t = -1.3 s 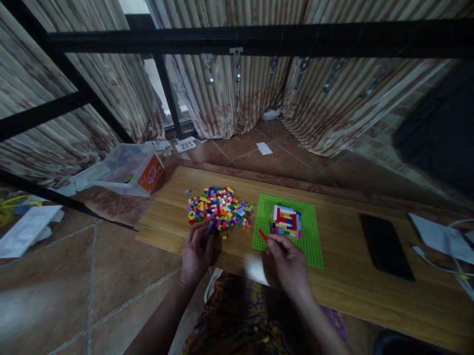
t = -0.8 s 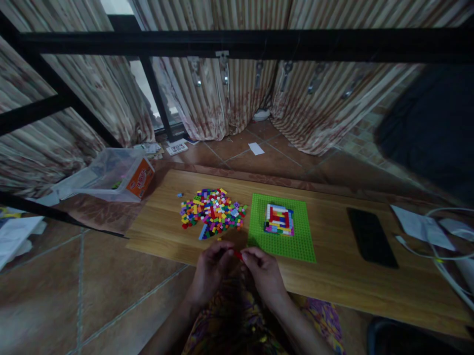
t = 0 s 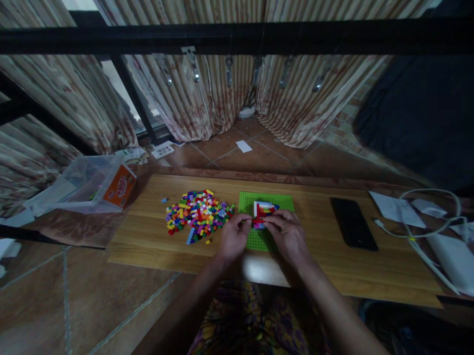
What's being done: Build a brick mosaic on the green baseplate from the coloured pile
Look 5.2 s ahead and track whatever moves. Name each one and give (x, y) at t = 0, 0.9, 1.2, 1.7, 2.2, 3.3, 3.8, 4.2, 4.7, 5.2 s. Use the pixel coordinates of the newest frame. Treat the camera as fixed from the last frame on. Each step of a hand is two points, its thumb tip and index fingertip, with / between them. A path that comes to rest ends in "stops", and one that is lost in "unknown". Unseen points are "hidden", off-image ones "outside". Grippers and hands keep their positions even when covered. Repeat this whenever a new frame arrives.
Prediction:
left hand: (250, 221)/(254, 221) (253, 218)/(256, 225) (253, 218)/(256, 227) (252, 219)/(254, 228) (221, 227)/(221, 227) (191, 205)/(198, 202) (200, 218)/(201, 208) (200, 220)/(201, 210) (200, 215)/(198, 210) (195, 210)/(196, 206)
right hand: (266, 222)/(262, 221) (266, 220)/(263, 220) (267, 219)/(263, 221) (267, 220)/(264, 218) (298, 243)/(294, 240) (298, 254)/(297, 248) (298, 253)/(296, 248) stops

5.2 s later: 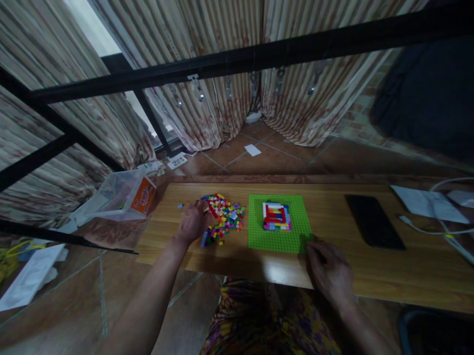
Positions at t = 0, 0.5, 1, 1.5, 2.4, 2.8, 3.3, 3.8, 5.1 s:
long red brick: (213, 210) (239, 240) (267, 256) (268, 259) (290, 249) (277, 245) (275, 240) (270, 220) (271, 221)
small yellow brick: hidden (231, 237) (259, 251) (257, 252) hidden hidden hidden hidden hidden
left hand: (208, 214)/(209, 209) (238, 242)/(235, 239) (267, 255)/(263, 254) (263, 254)/(260, 255) (229, 218)/(227, 214) (274, 243)/(272, 245) (269, 240)/(269, 240) (262, 223)/(265, 222) (265, 221)/(265, 222)
right hand: (311, 250)/(307, 246) (313, 249)/(308, 245) (269, 265)/(263, 262) (271, 265)/(268, 270) (294, 255)/(295, 254) (285, 251)/(282, 253) (286, 242)/(280, 240) (278, 223)/(273, 225) (281, 227)/(275, 222)

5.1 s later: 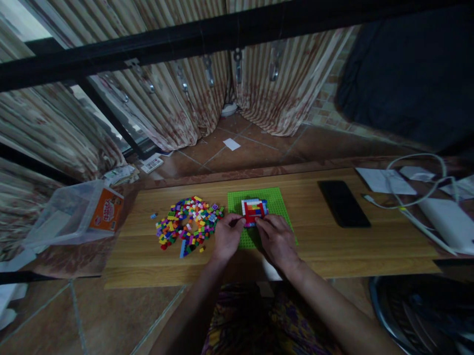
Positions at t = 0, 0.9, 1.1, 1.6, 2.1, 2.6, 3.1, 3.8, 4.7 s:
long light blue brick: (183, 248) (183, 248) (183, 248) (183, 248) (183, 248) (183, 247) (176, 243) (247, 264) (255, 260)
left hand: (244, 220)/(245, 221) (264, 242)/(260, 217) (265, 242)/(259, 217) (261, 254)/(255, 228) (200, 274)/(201, 260) (182, 256)/(182, 251) (174, 251)/(175, 249) (238, 262)/(245, 267) (247, 254)/(252, 254)
right hand: (260, 225)/(254, 220) (292, 240)/(284, 235) (290, 240)/(283, 236) (290, 243)/(284, 237) (283, 249)/(280, 241) (276, 249)/(273, 243) (275, 247)/(271, 243) (253, 268)/(247, 262) (261, 266)/(255, 263)

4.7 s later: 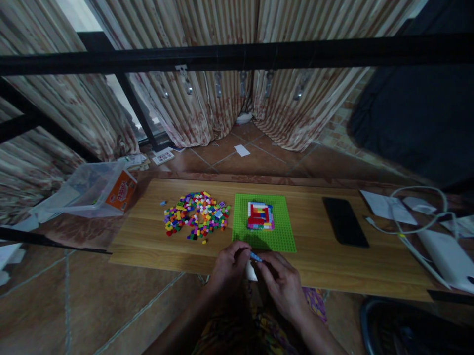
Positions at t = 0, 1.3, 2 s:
long light blue brick: (255, 257) (265, 213) (264, 213)
left hand: (249, 251)/(252, 252) (252, 226)/(262, 213) (255, 226)/(264, 214)
right hand: (260, 263)/(255, 260) (264, 220)/(266, 224) (268, 221)/(266, 219)

